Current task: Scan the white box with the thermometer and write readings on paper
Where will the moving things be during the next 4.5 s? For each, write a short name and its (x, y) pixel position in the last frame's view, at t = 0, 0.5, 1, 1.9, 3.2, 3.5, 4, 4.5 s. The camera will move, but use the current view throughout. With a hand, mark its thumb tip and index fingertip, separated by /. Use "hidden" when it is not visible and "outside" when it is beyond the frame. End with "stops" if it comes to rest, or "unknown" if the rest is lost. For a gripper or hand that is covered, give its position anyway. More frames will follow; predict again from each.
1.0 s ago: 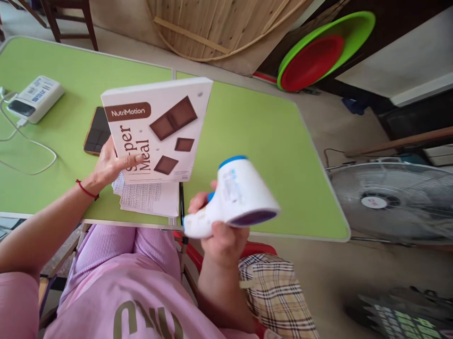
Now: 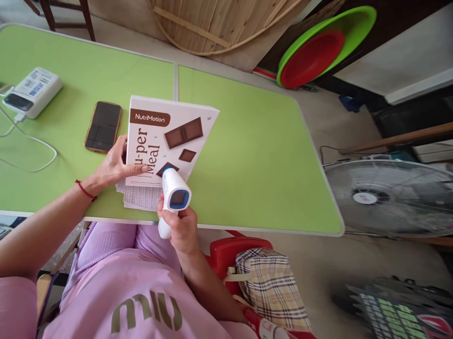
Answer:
white NutriMotion box: (168, 140) (168, 140) (168, 140) (168, 131) (178, 124) stops
white and blue infrared thermometer: (173, 197) (173, 196) (174, 196) (177, 193) (218, 179) stops
black pen: hidden hidden hidden hidden (186, 194) (205, 189) (198, 219) (203, 220)
left hand: (149, 171)/(138, 141) (149, 171)/(139, 142) (149, 172)/(139, 148) (147, 170)/(136, 143) (157, 209)/(157, 186) (155, 209)/(159, 185) (158, 211)/(162, 185) (157, 204)/(162, 194)
right hand: (159, 211)/(159, 212) (159, 210)/(158, 211) (160, 210)/(159, 204) (165, 209)/(167, 209) (184, 192)/(187, 184) (200, 194)/(198, 179) (174, 205)/(173, 198) (171, 204)/(173, 207)

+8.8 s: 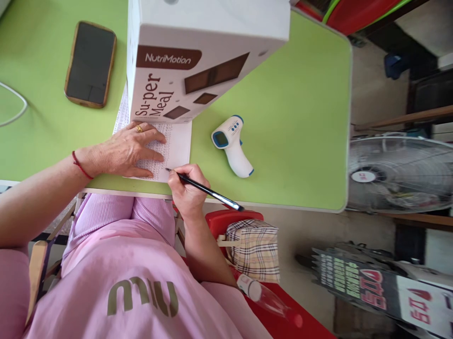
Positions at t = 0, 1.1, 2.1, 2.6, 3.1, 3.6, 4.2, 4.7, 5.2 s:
white NutriMotion box: (200, 51) (192, 44) (173, 69) (177, 68) (178, 68) (177, 68) (180, 40) (184, 50) (191, 49)
white and blue infrared thermometer: (232, 146) (227, 135) (185, 163) (179, 158) (180, 159) (179, 160) (181, 159) (227, 141) (226, 141)
black pen: (205, 189) (190, 160) stops
left hand: (154, 175)/(160, 163) (155, 136)/(143, 58) (144, 118)/(135, 84) (147, 121)/(139, 87) (147, 120)/(141, 86) (147, 122)/(142, 86) (141, 124)/(139, 72) (141, 120)/(128, 60) (142, 126)/(114, 73)
right hand: (173, 172)/(174, 177) (214, 151)/(211, 132) (174, 175)/(167, 171) (165, 173)/(162, 170) (166, 173)/(163, 172) (164, 174)/(160, 174) (162, 179)/(165, 172) (217, 150)/(236, 139) (218, 151)/(226, 150)

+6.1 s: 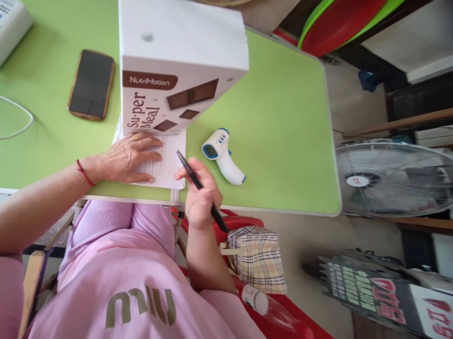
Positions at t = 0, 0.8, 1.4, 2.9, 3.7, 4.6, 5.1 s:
black pen: (202, 191) (201, 198) (195, 198) (200, 197) (197, 197) (200, 197) (201, 198)
left hand: (154, 182)/(161, 161) (154, 182)/(159, 173) stops
right hand: (201, 187)/(186, 164) (171, 181)/(173, 185) (167, 180)/(169, 188) (171, 180)/(173, 187) (169, 180)/(173, 187) (173, 181)/(174, 188) (174, 180)/(174, 187)

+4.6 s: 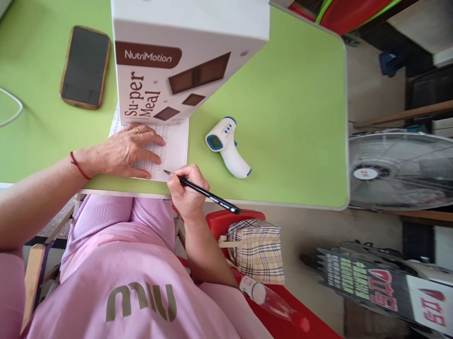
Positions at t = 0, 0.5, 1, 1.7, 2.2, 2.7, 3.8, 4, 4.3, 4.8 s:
white NutriMotion box: (183, 52) (183, 52) (183, 52) (183, 52) (183, 52) hidden (173, 79) stops
white and blue infrared thermometer: (228, 147) (228, 147) (228, 147) (228, 147) (228, 147) (221, 141) (178, 168) stops
black pen: (202, 191) (203, 192) (202, 191) (224, 199) (188, 164) (180, 162) stops
left hand: (154, 175)/(158, 165) (154, 175)/(158, 165) (153, 176)/(158, 166) (152, 175)/(157, 165) (132, 122)/(119, 123) unknown
right hand: (174, 174)/(175, 181) (174, 173)/(175, 181) (173, 173)/(174, 180) (193, 169)/(191, 169) (194, 152)/(180, 141) (213, 153)/(221, 135) (164, 183)/(163, 170) (161, 181)/(159, 171) (162, 180)/(157, 176) (161, 180)/(156, 178)

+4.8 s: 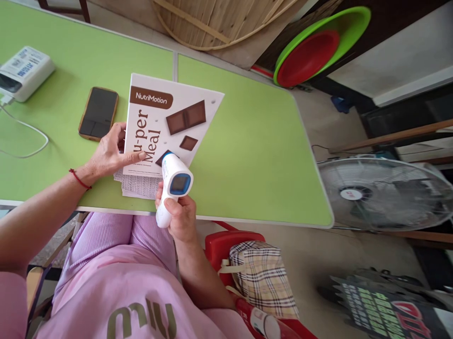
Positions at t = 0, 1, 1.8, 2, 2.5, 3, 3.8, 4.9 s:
white NutriMotion box: (168, 124) (168, 125) (160, 97) (162, 100) (165, 106) stops
white and blue infrared thermometer: (173, 186) (173, 187) (204, 167) (214, 161) (209, 164) (213, 170) stops
black pen: (177, 184) (177, 184) (177, 184) (177, 184) (177, 184) (182, 182) (201, 212) (191, 213)
left hand: (149, 157)/(136, 130) (149, 158)/(137, 135) (144, 152)/(130, 114) unknown
right hand: (162, 198)/(157, 197) (161, 199)/(158, 194) (193, 182)/(193, 173) (206, 172)/(217, 165) (208, 172)/(217, 168) (178, 179)/(183, 169) (172, 197)/(171, 192) (164, 196)/(164, 200)

